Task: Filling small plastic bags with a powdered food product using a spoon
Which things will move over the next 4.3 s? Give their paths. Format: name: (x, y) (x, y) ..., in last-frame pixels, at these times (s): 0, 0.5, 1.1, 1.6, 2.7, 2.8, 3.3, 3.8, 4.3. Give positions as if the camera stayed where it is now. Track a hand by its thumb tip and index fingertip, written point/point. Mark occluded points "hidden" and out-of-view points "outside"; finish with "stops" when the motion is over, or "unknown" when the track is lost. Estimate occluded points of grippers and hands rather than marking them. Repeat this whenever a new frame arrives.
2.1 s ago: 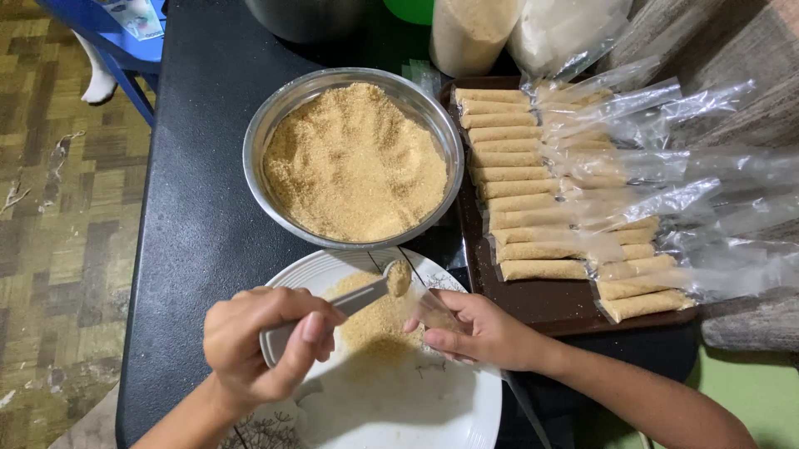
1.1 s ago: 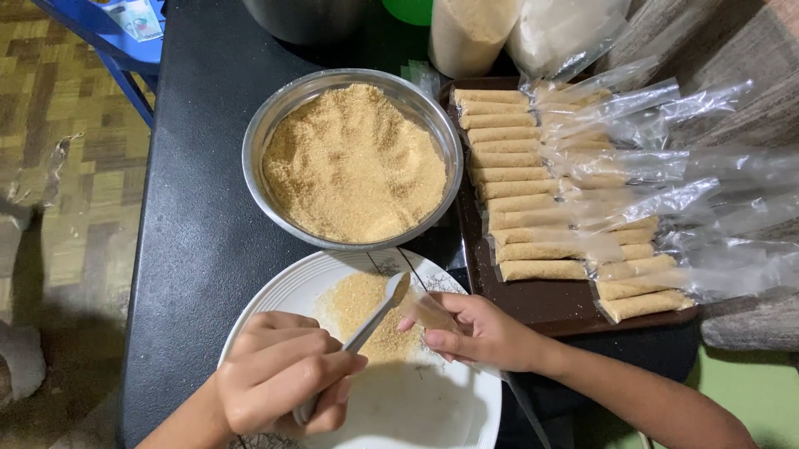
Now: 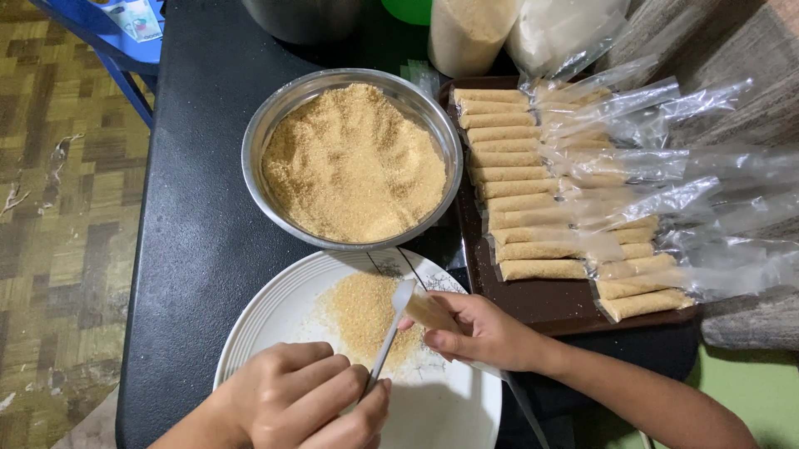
gray plastic measuring spoon: (382, 354) (385, 356) (311, 242) (332, 224) (319, 235) (320, 251) (329, 291) (339, 310) (349, 325)
narrow clear plastic bag of powder: (443, 322) (444, 323) (447, 338) (444, 338) (446, 328) (445, 327) stops
left hand: (386, 403)/(380, 384) (385, 389)/(382, 388) (302, 253)/(309, 260) (330, 220)/(333, 216) (287, 218)/(312, 234) (287, 233)/(316, 247) (299, 278)/(326, 293) (310, 312)/(337, 318) (331, 347)/(356, 343)
right hand: (428, 339)/(401, 329) (427, 340)/(404, 329) (442, 360)/(413, 352) (423, 364)/(402, 344) (427, 345)/(403, 334) (427, 344)/(406, 333) (427, 345)/(401, 327) stops

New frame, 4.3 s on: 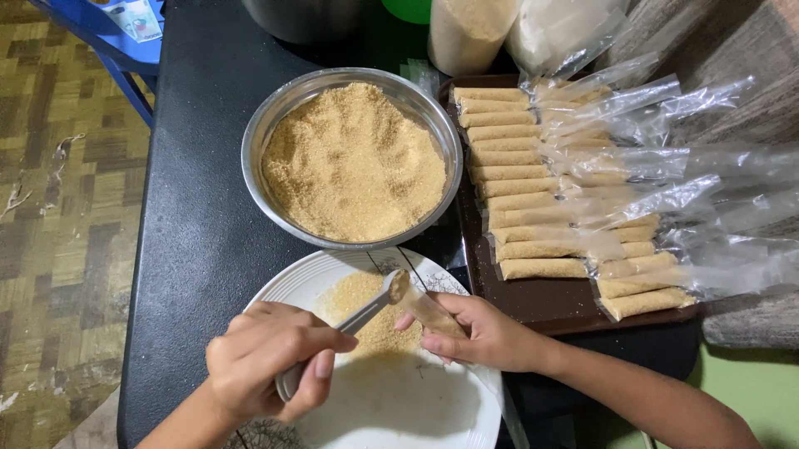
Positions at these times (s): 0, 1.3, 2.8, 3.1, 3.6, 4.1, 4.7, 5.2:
gray plastic measuring spoon: (347, 326) (380, 353) (319, 231) (328, 228) (336, 233) (327, 223) (314, 262) (333, 303)
left hand: (328, 348)/(354, 343) (383, 397)/(381, 384) (318, 237)/(322, 233) (328, 228)/(332, 223) (325, 220)/(342, 225) (310, 212)/(326, 211) (276, 245)/(300, 261) (300, 304)/(325, 314)
right hand: (423, 344)/(400, 327) (425, 340)/(401, 330) (426, 353)/(407, 342) (424, 353)/(405, 342) (422, 355)/(404, 344) (426, 348)/(408, 337) (425, 341)/(404, 331) (421, 343)/(404, 329)

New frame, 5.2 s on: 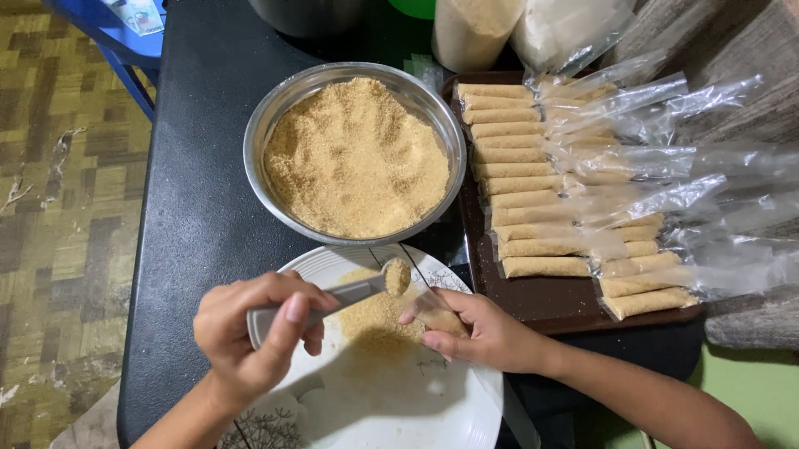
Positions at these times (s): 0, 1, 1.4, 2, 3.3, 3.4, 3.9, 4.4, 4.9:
gray plastic measuring spoon: (335, 298) (344, 319) (347, 322) (350, 325) (388, 354) (388, 355) (381, 351) (314, 225) (328, 202)
narrow clear plastic bag of powder: (444, 321) (443, 318) (444, 318) (443, 317) (446, 321) (445, 321) (444, 323) (458, 333) (452, 331)
left hand: (301, 298)/(327, 309) (321, 339)/(344, 335) (324, 343)/(347, 335) (330, 349)/(353, 340) (387, 382)/(387, 386) (388, 383)/(388, 388) (380, 389)/(376, 387) (312, 233)/(318, 231) (332, 205)/(335, 198)
right hand: (423, 339)/(405, 325) (423, 337)/(404, 325) (423, 338)/(404, 324) (422, 339)/(404, 324) (422, 342)/(423, 331) (424, 346)/(419, 329) (419, 345)/(405, 328) (440, 357)/(429, 347) (436, 353)/(420, 343)

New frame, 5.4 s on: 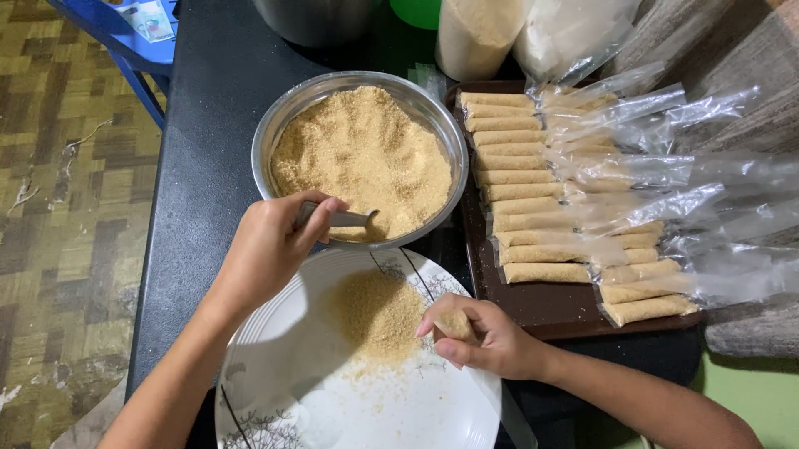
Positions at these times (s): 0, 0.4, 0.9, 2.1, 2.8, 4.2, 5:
gray plastic measuring spoon: (340, 218) (334, 217) (335, 249) (367, 312) (372, 315) (393, 340) (318, 227)
narrow clear plastic bag of powder: (454, 326) (455, 322) (450, 315) (450, 310) (449, 309) (451, 314) (464, 328)
left hand: (337, 206)/(347, 211) (308, 196)/(335, 199) (296, 230)/(326, 243) (341, 332)/(366, 319) (346, 337)/(374, 320) (378, 384)/(392, 360) (308, 241)/(317, 232)
right hand: (439, 347)/(423, 337) (439, 342)/(425, 333) (434, 333)/(411, 321) (430, 332)/(414, 319) (429, 334)/(414, 318) (430, 334)/(419, 321) (451, 349)/(421, 350)

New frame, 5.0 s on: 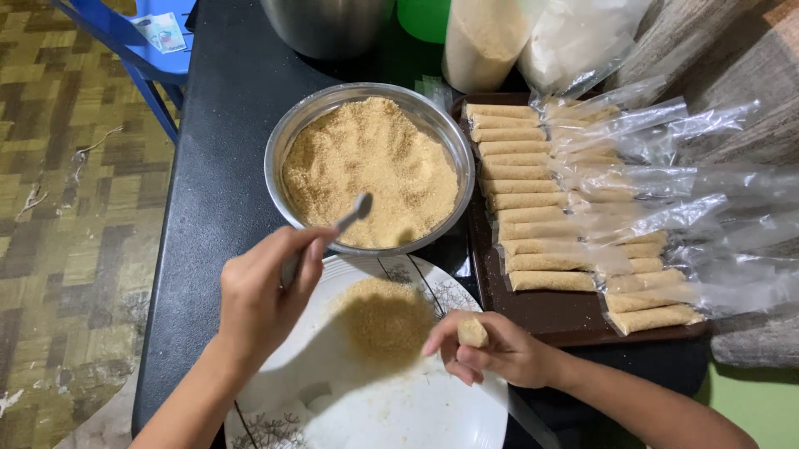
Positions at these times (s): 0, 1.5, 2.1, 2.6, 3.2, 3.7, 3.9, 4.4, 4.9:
gray plastic measuring spoon: (331, 233) (352, 231) (351, 214) (359, 223) (338, 220) (322, 237) (320, 233) (327, 239) (328, 240)
narrow clear plastic bag of powder: (472, 334) (460, 335) (453, 339) (450, 337) (455, 327) (456, 341) (464, 339) (453, 334) (456, 330)
left hand: (321, 246)/(330, 238) (351, 222)/(365, 222) (354, 227)/(357, 205) (355, 223)/(369, 213) (313, 208)/(341, 206) (286, 220)/(317, 228) (283, 216)/(315, 224) (291, 219)/(322, 231) (291, 222)/(321, 232)
right hand: (459, 354)/(429, 356) (442, 368)/(421, 349) (445, 369)/(415, 351) (442, 367)/(413, 350) (448, 351)/(418, 341) (456, 371)/(437, 368) (473, 340)/(426, 359) (449, 379)/(444, 361) (462, 367)/(419, 326)

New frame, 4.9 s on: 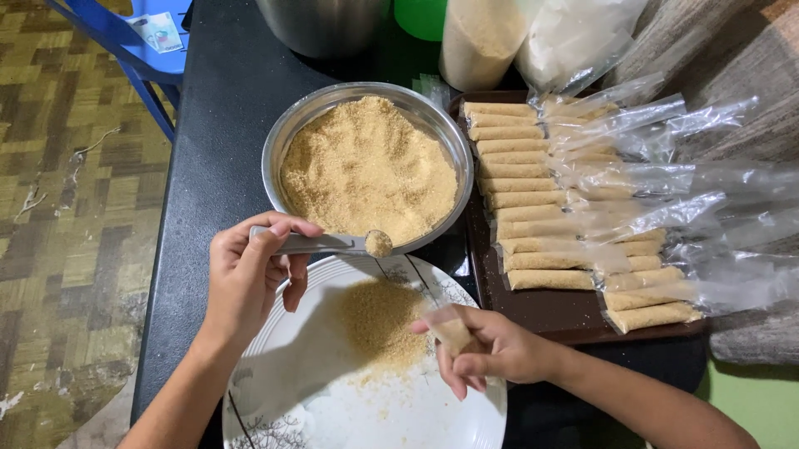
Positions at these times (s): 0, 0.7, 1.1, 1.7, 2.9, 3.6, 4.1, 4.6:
gray plastic measuring spoon: (322, 242) (325, 271) (338, 299) (350, 320) (376, 339) (386, 348) (389, 352) (338, 279)
narrow clear plastic bag of powder: (452, 332) (450, 332) (450, 330) (448, 325) (448, 324) (449, 325) (450, 326) (474, 329)
left hand: (285, 225)/(316, 234) (281, 266)/(316, 271) (292, 307)/(328, 307) (315, 347)/(353, 336) (352, 392)/(373, 364) (385, 378)/(385, 382) (383, 382)/(390, 387) (287, 305)/(311, 318)
right hand: (458, 369)/(415, 328) (437, 370)/(416, 330) (435, 356)/(413, 328) (433, 356)/(417, 330) (432, 357)/(417, 324) (434, 357)/(417, 323) (433, 359)/(417, 325) (458, 362)/(484, 353)

